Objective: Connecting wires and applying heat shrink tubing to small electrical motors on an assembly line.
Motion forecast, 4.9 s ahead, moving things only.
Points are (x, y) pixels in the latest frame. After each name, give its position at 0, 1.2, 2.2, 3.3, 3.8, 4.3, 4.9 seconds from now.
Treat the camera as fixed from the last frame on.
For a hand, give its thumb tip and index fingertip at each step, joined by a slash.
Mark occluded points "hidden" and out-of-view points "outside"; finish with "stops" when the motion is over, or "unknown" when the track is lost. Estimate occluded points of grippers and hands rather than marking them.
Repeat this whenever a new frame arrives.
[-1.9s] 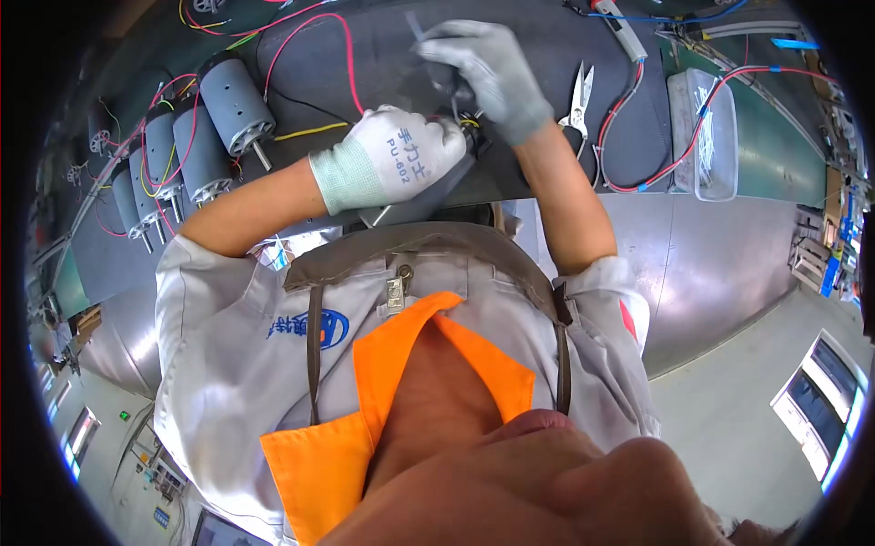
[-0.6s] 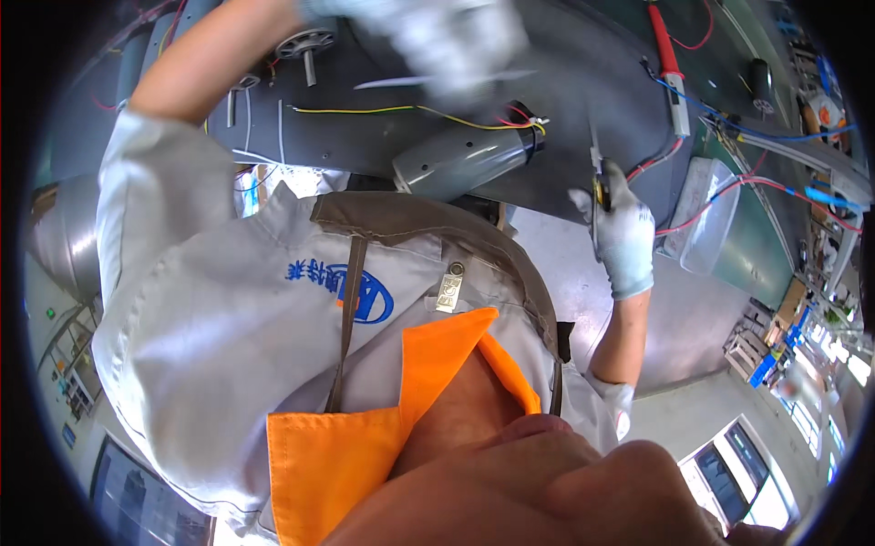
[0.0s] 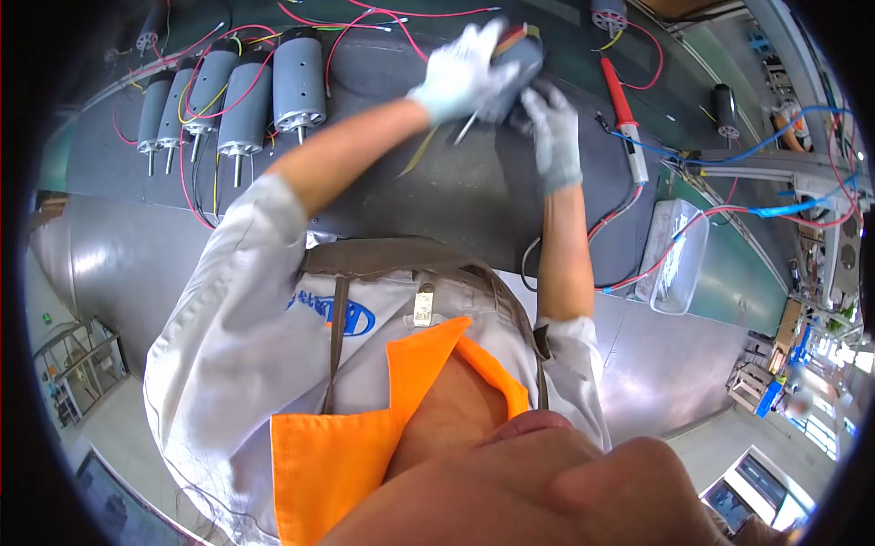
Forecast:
gray cylindrical motor with wires: (509, 74) hidden outside outside outside outside hidden
gray cylindrical motor with wires: hidden hidden outside outside outside (378, 43) (440, 192)
red and white test probe: (623, 117) (623, 117) (624, 109) (636, 157) stops
blue test lead with black clip: (718, 158) (687, 288) (713, 253) (747, 221) (702, 167) stops
left hand: (508, 70)/(493, 32) (532, 145)/(547, 150) (501, 111)/(521, 124) (504, 94)/(494, 106) outside (374, 50)/(377, 23) (446, 184)/(485, 118)
right hand: (519, 96)/(517, 93) (544, 215)/(567, 176) (628, 141)/(642, 127) (609, 248)/(603, 221) (548, 175)/(548, 163) (452, 17)/outside (474, 216)/(503, 170)

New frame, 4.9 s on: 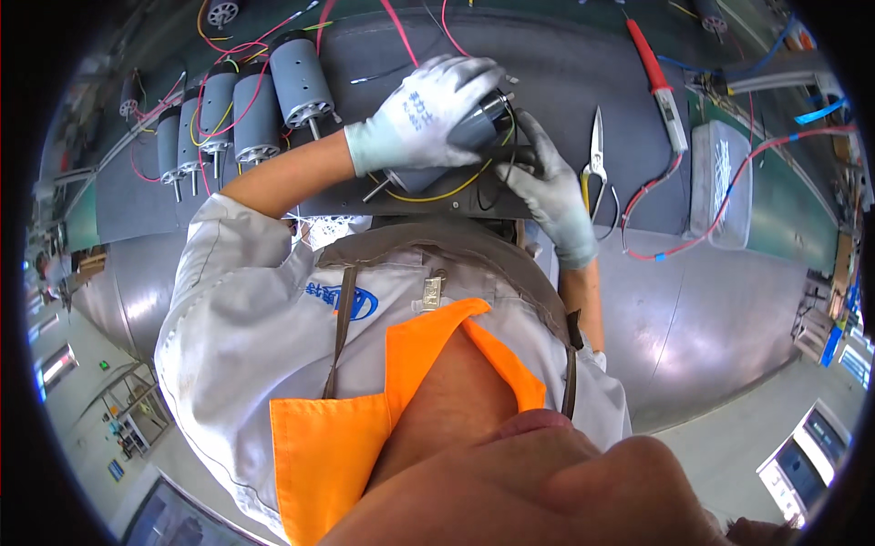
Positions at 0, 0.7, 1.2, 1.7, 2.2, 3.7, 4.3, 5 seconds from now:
gray cylindrical motor with wires: (451, 139) (428, 137) (426, 146) (435, 145) (429, 150) (436, 152) (442, 158) (448, 167)
white zip tie: hidden hidden hidden hidden (590, 159) (488, 90) (493, 95) (505, 104)
left hand: (467, 141)/(487, 67) (439, 97)/(425, 115) (437, 76)/(404, 110) (442, 86)/(414, 113) (445, 89)/(424, 112) (474, 100)/(476, 102) (475, 109)/(478, 102) (493, 113)/(494, 102)
right hand: (501, 167)/(522, 117) (408, 183)/(397, 136) (427, 189)/(403, 168) (723, 158)/(725, 160) (660, 151)/(654, 134) (495, 101)/(493, 73) (505, 100)/(508, 67) (498, 109)/(492, 84)

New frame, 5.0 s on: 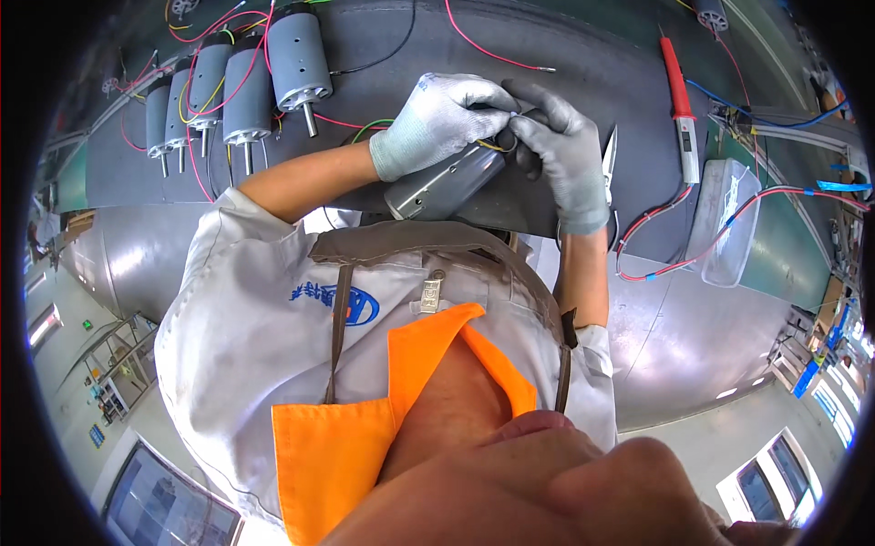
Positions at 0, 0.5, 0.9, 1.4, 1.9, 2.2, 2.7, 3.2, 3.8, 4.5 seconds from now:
yellow-handled scissors: (610, 184) (610, 184) (610, 184) (610, 184) (599, 221) (543, 201) (601, 196) stops
blue test lead with black clip: (766, 119) (766, 119) (766, 119) (766, 119) (766, 119) (766, 119) (766, 119) (766, 119) (722, 147) (777, 304)
white zip tie: (520, 113) (535, 110) (523, 121) (557, 144) (547, 101) (542, 98) hidden hidden hidden hidden
left hand: (505, 121)/(508, 109) (483, 124)/(491, 108) (498, 152)/(501, 136) (477, 158)/(490, 139) (556, 90)/(559, 99) (541, 65)/(552, 87) (405, 185)/(433, 117) outside (533, 119)/(530, 135) (595, 103)/(590, 117)
right hand: (511, 119)/(508, 88) (567, 104)/(567, 101) (573, 120)/(554, 115) (580, 121)/(584, 114) (576, 243)/(605, 213) (526, 229)/(554, 184) (539, 214)/(554, 194) (655, 91)/(665, 84) (536, 176)/(534, 162) (586, 174)/(617, 126)

